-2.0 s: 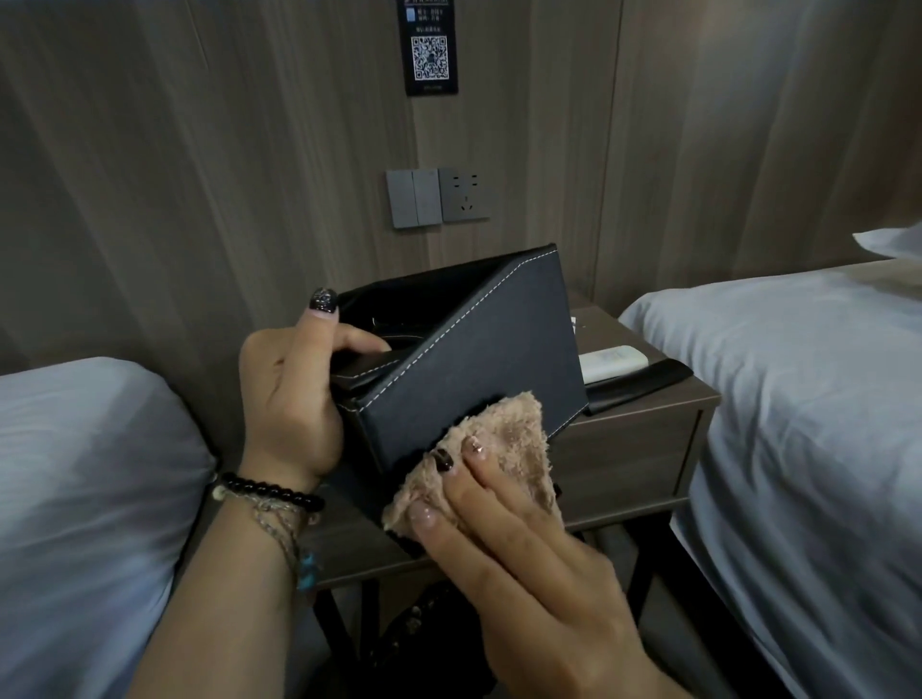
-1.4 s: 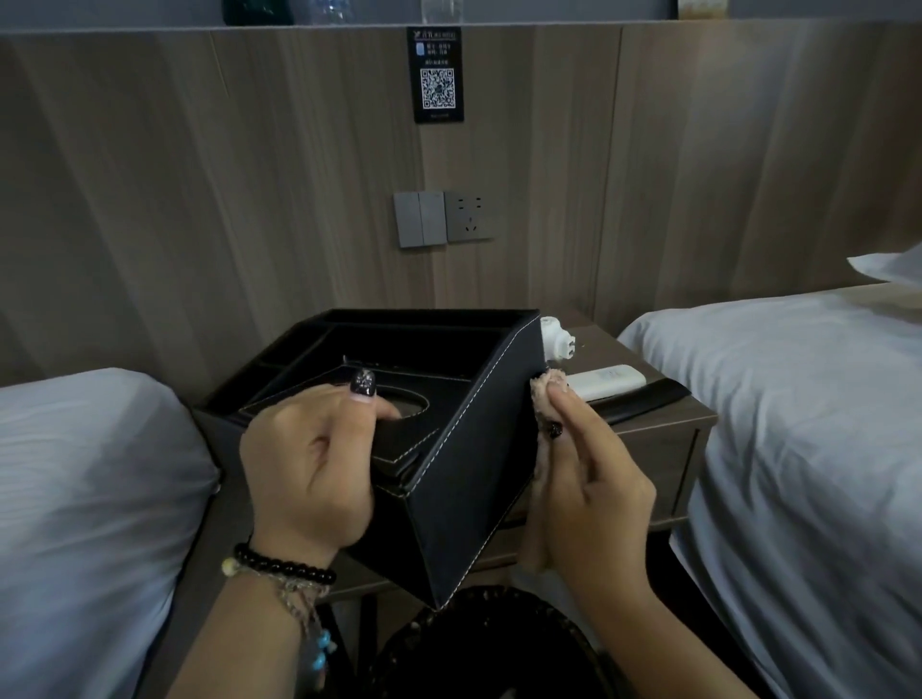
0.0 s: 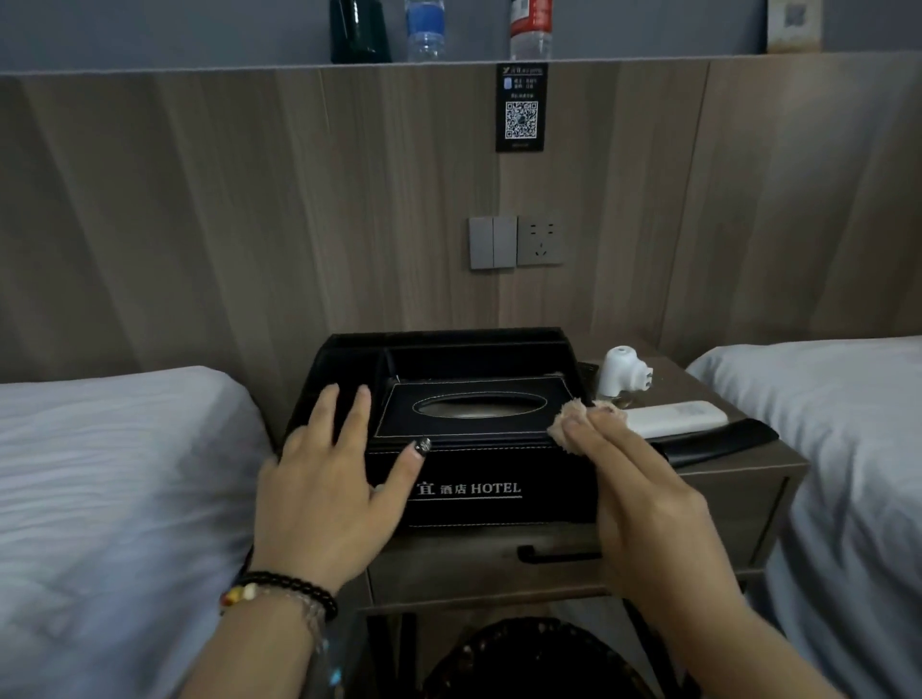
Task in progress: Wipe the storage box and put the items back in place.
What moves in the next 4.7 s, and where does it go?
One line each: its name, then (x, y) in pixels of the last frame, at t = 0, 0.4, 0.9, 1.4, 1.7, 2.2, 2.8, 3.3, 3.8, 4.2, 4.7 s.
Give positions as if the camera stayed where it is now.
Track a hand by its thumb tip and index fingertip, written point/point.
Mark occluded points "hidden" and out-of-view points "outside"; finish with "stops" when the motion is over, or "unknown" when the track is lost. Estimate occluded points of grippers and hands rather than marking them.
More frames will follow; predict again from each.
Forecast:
black leather storage box: (439, 429) (433, 428) (425, 441) (428, 441) (432, 437) (447, 430) (428, 440) (428, 438) (420, 441) (423, 440) (437, 433)
beige cleaning cloth: (576, 427) (605, 451) (398, 424) (458, 443) (553, 415) (547, 388) (464, 427) (469, 476) (369, 425) (442, 395) (500, 355)
left hand: (413, 445)/(364, 383) (409, 467)/(360, 402) (322, 435)/(284, 390) (317, 427)/(314, 419) (320, 452)/(342, 445) (315, 436)/(330, 433) (329, 458)/(324, 446) (315, 432)/(327, 432) (309, 438)/(319, 432) (319, 433)/(318, 433) (324, 439)/(315, 436)
right hand: (609, 475)/(568, 420) (568, 378)/(523, 351) (437, 436)/(384, 445) (411, 380)/(402, 399) (473, 372)/(484, 379) (498, 332)/(510, 341) (419, 361)/(406, 357) (359, 397)/(340, 404) (302, 364)/(249, 368) (396, 344)/(350, 341) (446, 301)/(427, 292)

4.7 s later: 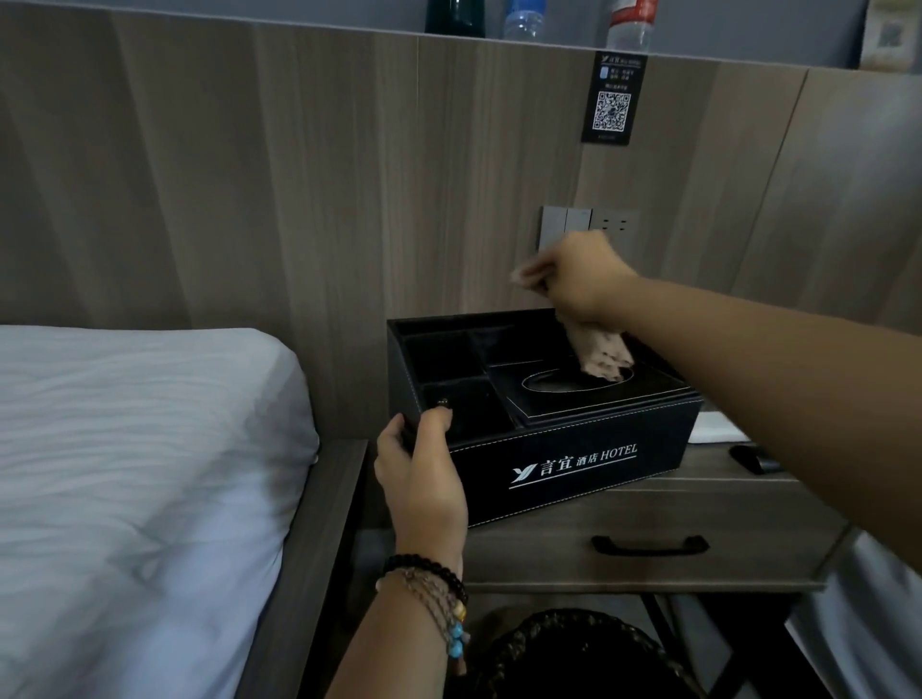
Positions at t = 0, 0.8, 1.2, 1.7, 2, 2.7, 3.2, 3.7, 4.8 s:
beige cleaning cloth: (596, 343) (620, 346) (433, 343) (504, 361) (577, 391) (820, 599) (885, 570) (856, 587) (857, 673)
left hand: (439, 408)/(414, 406) (450, 390)/(421, 393) (391, 402)/(422, 400) (459, 405)/(472, 414) (461, 410)/(472, 426) (578, 516)/(578, 408) (865, 590)/(797, 499) (846, 543)/(822, 524) outside/(802, 632)
right hand: (546, 283)/(525, 273) (586, 299)/(557, 295) (454, 384)/(403, 396) (563, 393)/(506, 389) (638, 434)/(562, 426) (836, 533)/(819, 476) (872, 545)/(874, 466) (888, 587)/(840, 487) outside/(892, 624)

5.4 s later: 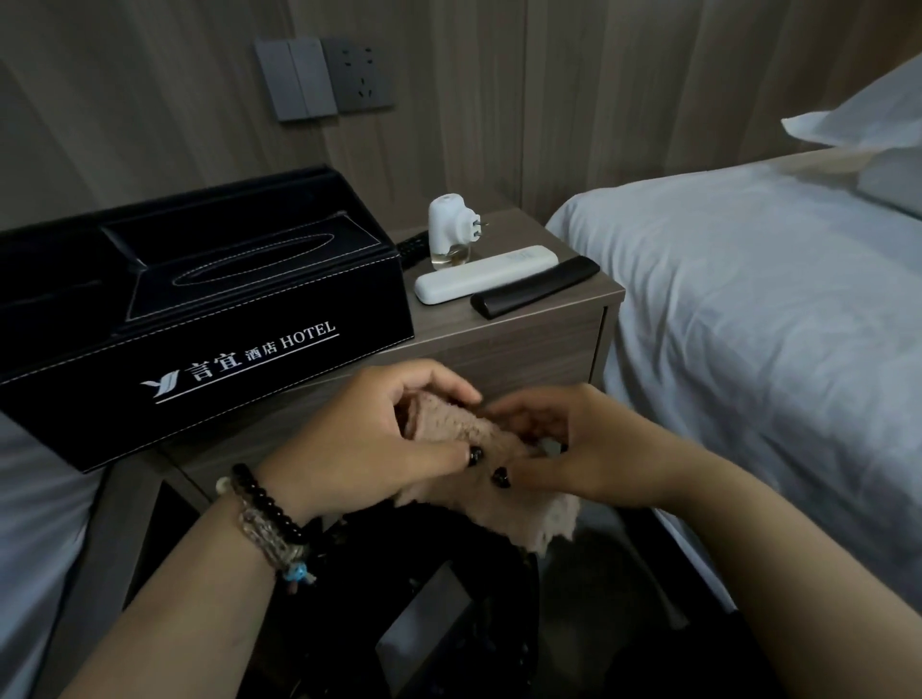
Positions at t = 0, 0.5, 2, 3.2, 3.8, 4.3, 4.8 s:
black leather storage box: (202, 310) (202, 303) (160, 293) (186, 301) stops
beige cleaning cloth: (487, 473) (471, 348) (417, 335) stops
white air conditioner remote: (486, 274) (486, 274) (465, 276) (469, 244) (575, 169) (457, 291) (275, 344)
left hand: (482, 451)/(483, 405) (273, 345)/(250, 279) (225, 319)/(217, 261) (447, 408)/(453, 337) (487, 288)/(492, 282) (339, 272)/(345, 240) (187, 282)/(189, 238)
right hand: (502, 471)/(474, 420) (484, 338)/(475, 330) (463, 279)/(445, 260) (479, 261)/(451, 200) (584, 204)/(635, 109) (514, 340)/(566, 224) (280, 415)/(280, 267)

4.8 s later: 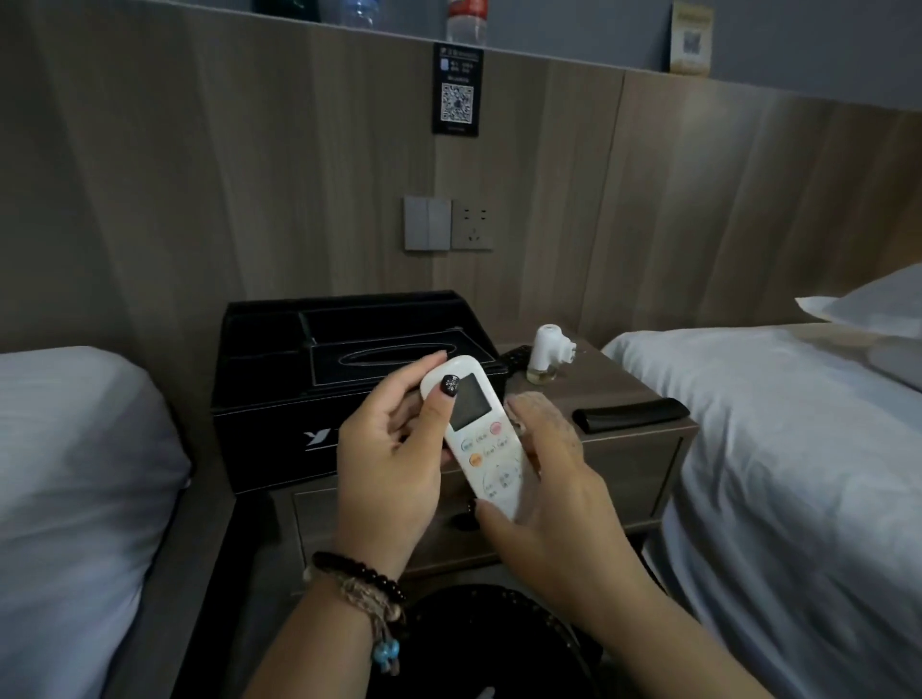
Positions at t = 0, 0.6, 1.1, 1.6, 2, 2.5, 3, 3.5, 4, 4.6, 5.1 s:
white air conditioner remote: (483, 440) (331, 308) (256, 247) (252, 299) (265, 323) stops
slim black remote: (630, 415) (630, 415) (630, 415) (630, 415) (630, 415) (630, 415) (630, 415) (637, 414) (642, 366) (577, 409) (431, 401)
left hand: (446, 387)/(450, 356) (197, 377)/(175, 335) (253, 396)/(209, 361) (288, 443)/(225, 391) (291, 442)/(245, 403) (382, 410)/(347, 352) (537, 440)/(550, 414) (598, 444)/(606, 439) (597, 457)/(602, 410) (522, 425)/(512, 420) (437, 418)/(420, 385)
right hand: (476, 499)/(500, 383) (288, 288)/(334, 200) (219, 235)/(260, 150) (235, 322)/(253, 240) (249, 326)/(275, 267) (467, 396)/(469, 334) (612, 470)/(616, 407) (600, 445)/(578, 409) (636, 373)/(634, 347) (637, 409)/(611, 391) (474, 480)/(470, 457)

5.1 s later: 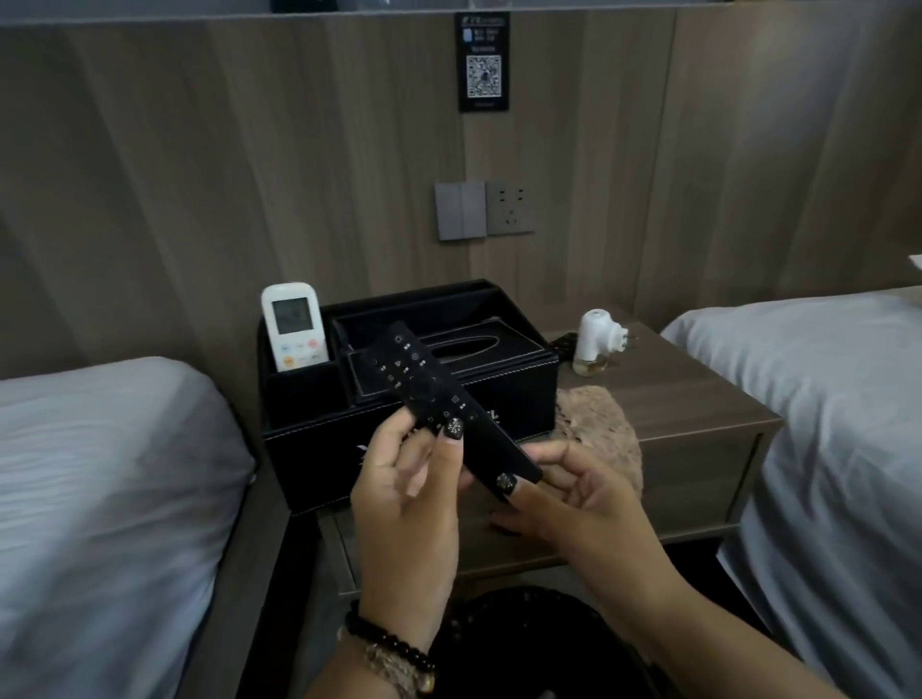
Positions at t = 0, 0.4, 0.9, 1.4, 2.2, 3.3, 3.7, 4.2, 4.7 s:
white air conditioner remote: (295, 331) (295, 331) (295, 331) (295, 331) (315, 315) (290, 309) (295, 319) stops
slim black remote: (452, 409) (319, 331) (242, 275) (284, 294) (266, 299) (286, 345) stops
left hand: (459, 428)/(441, 392) (321, 347)/(317, 309) (252, 295)/(232, 259) (291, 315)/(253, 256) (279, 329)/(228, 260) (286, 337)/(276, 296) (315, 319)/(314, 281) (641, 361)/(660, 319) (555, 353)/(559, 348)
right hand: (506, 494)/(503, 466) (377, 316)/(366, 279) (256, 225)/(228, 189) (296, 256)/(279, 227) (309, 301)/(302, 286) (308, 304)/(304, 284) (482, 381)/(453, 357) (690, 430)/(676, 409) (715, 430)/(720, 414)

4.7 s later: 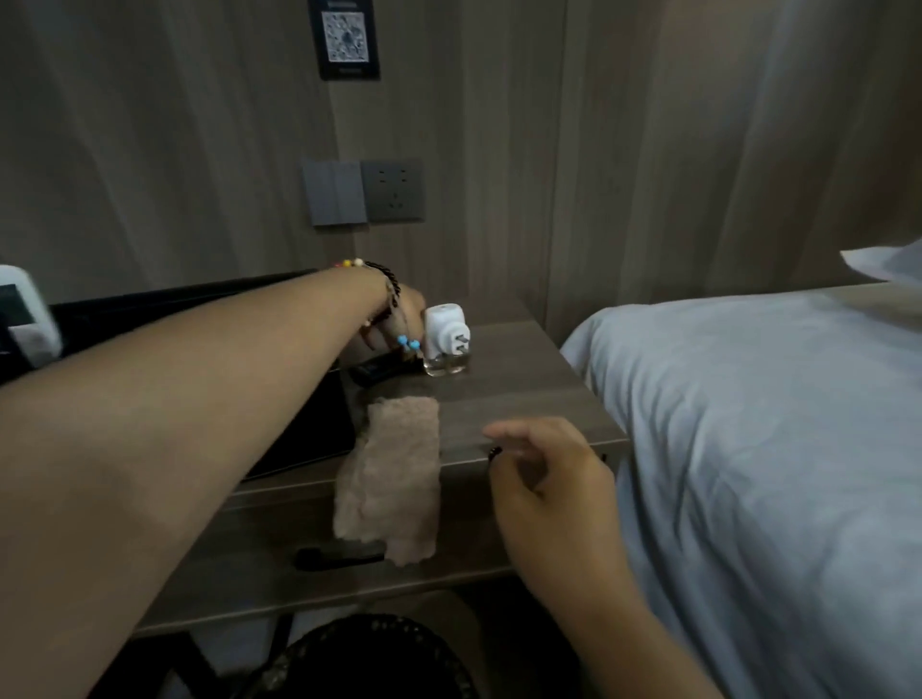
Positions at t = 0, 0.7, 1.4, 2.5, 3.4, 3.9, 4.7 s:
black remote with many buttons: (382, 369) (419, 238) (590, 457) (557, 506) outside outside outside
white plug-in mosquito repellent: (447, 339) (447, 339) (447, 339) (433, 349) outside outside outside
left hand: (404, 353)/(401, 349) (416, 278)/(401, 273) (540, 436)/(528, 371) (467, 364)/(431, 315) outside outside outside
right hand: (503, 457)/(481, 441) (534, 454)/(514, 433) (614, 424)/(587, 415) (530, 461)/(527, 458) outside outside outside

